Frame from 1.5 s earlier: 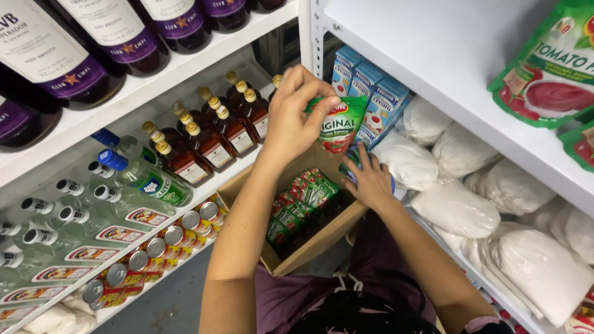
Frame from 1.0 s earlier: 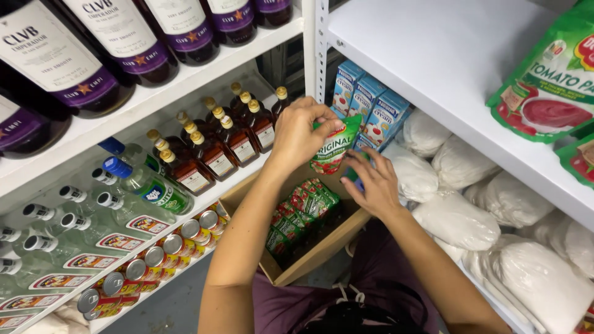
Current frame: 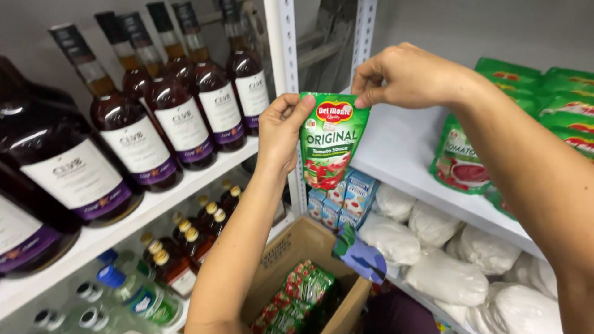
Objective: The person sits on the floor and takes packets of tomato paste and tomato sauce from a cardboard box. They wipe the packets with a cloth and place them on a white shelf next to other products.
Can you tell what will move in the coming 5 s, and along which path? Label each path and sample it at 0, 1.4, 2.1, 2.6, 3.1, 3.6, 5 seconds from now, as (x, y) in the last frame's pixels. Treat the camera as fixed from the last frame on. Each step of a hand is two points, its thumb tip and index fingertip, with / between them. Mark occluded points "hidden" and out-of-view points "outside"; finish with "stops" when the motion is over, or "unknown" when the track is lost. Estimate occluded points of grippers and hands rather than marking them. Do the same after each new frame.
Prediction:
green Del Monte tomato sauce pouch: (331, 139) (386, 47) (386, 44) (374, 49) hidden hidden hidden
green Del Monte tomato sauce pouch: hidden hidden hidden hidden hidden (303, 279) (298, 258)
blue and green patterned cloth: (360, 254) (360, 254) (360, 254) (360, 254) (360, 254) (360, 254) (346, 240)
left hand: (312, 100)/(311, 102) (343, 94)/(354, 71) (345, 92)/(357, 72) (346, 75)/(355, 66) (305, 177)/(308, 171) (291, 286)/(293, 280) (283, 244)/(278, 241)
right hand: (358, 103)/(358, 92) (387, 21)/(394, 9) (387, 15)/(391, 3) (369, 30)/(373, 24) (306, 151)/(312, 152) (308, 253)/(301, 248) (348, 252)/(338, 228)

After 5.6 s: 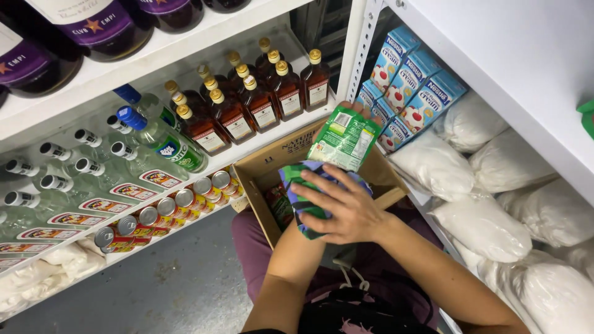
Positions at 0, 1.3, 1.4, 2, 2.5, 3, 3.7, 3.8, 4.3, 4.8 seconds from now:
green Del Monte tomato sauce pouch: (343, 139) (333, 144) (332, 134) (332, 154) (336, 133) (346, 160) (344, 157) (345, 160) (350, 155) (359, 132)
blue and green patterned cloth: (316, 193) (376, 143) (374, 138) (365, 164) (322, 160) (335, 145) (384, 158) (383, 159) (400, 171) (400, 171)
left hand: (322, 127)/(343, 109) (309, 137)/(321, 126) (313, 138)/(322, 128) (300, 133)/(331, 123) (301, 131)/(336, 119) (321, 137)/(346, 126) (323, 138)/(342, 126) (323, 135)/(344, 123) (328, 129)/(354, 119) (319, 87)/(351, 76)
right hand: (314, 230)/(307, 211) (360, 158)/(371, 150) (361, 144)/(368, 139) (367, 122)/(369, 117) (327, 194)/(323, 164) (326, 183)/(316, 153) (369, 163)/(384, 135) (366, 174)/(378, 139) (401, 125)/(404, 103) (355, 85)/(378, 81)

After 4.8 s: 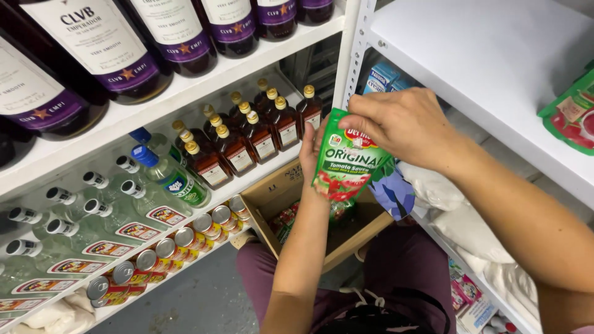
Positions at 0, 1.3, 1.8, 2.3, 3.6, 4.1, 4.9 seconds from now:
green Del Monte tomato sauce pouch: (351, 161) (391, 66) (397, 68) (404, 69) outside outside outside
left hand: (310, 125)/(338, 114) (335, 116)/(336, 107) (342, 115)/(341, 112) (353, 117)/(353, 113) (449, 32)/(452, 2) (446, 31)/(453, 6) (443, 31)/(453, 6)
right hand: (346, 122)/(364, 117) outside outside outside outside outside outside

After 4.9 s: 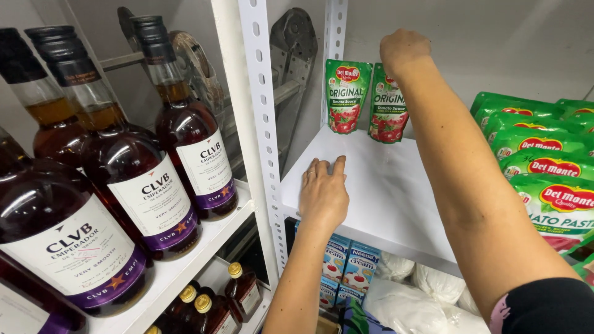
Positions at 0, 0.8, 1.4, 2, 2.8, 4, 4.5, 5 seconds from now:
green Del Monte tomato sauce pouch: (389, 103) (390, 118) stops
blue and green patterned cloth: (362, 320) (362, 320) (362, 320) (362, 320) (362, 320) outside outside outside
left hand: (342, 178)/(341, 157) (343, 172)/(346, 152) (292, 276)/(290, 264) outside outside outside outside outside
right hand: (396, 61)/(393, 55) (380, 59)/(378, 51) (298, 272)/(302, 269) outside outside outside outside outside/(343, 324)

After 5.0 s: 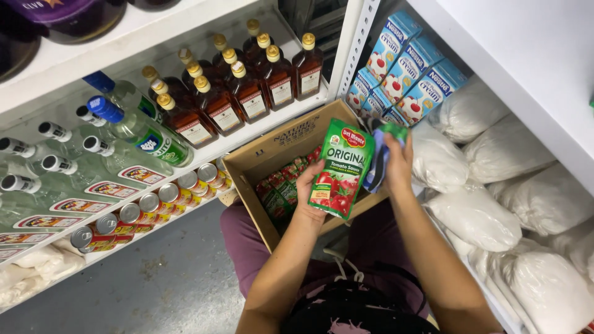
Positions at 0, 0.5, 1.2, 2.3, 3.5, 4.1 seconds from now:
green Del Monte tomato sauce pouch: (341, 168) (371, 152) (346, 137) (328, 153) (396, 102) (417, 111)
blue and green patterned cloth: (382, 155) (367, 203) (328, 182) (377, 154) (396, 161) (396, 161)
left hand: (323, 161)/(337, 153) (358, 159)/(351, 97) (314, 139)/(346, 128) (299, 139)/(330, 124) (368, 35)/(364, 45) (379, 54)/(375, 71)
right hand: (378, 138)/(376, 129) (393, 157)/(372, 142) (317, 212)/(310, 187) (366, 168)/(372, 138) (428, 124)/(383, 92) (475, 116)/(450, 109)

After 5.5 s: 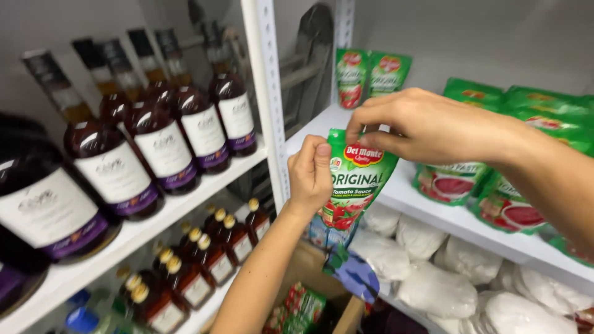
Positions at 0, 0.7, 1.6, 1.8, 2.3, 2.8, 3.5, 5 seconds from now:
green Del Monte tomato sauce pouch: (356, 181) (391, 102) (422, 92) (424, 94) (425, 96) (427, 95) (433, 95) (430, 102)
row of green tomato paste pouches: (455, 160) (455, 160) (455, 160) (455, 160) (455, 160) (455, 160) (455, 160) (473, 172)
left hand: (324, 142)/(327, 151) (351, 97)/(350, 91) (364, 123)/(360, 105) (365, 124)/(361, 106) (364, 124)/(361, 110) (364, 125)/(361, 114) (364, 126)/(361, 115) (461, 212)/(457, 161)
right hand: (363, 143)/(350, 133) (403, 69)/(386, 71) (435, 64)/(426, 67) (436, 66)/(428, 69) (437, 68)/(429, 72) (439, 65)/(432, 70) (445, 67)/(440, 70) (445, 79)/(437, 78)

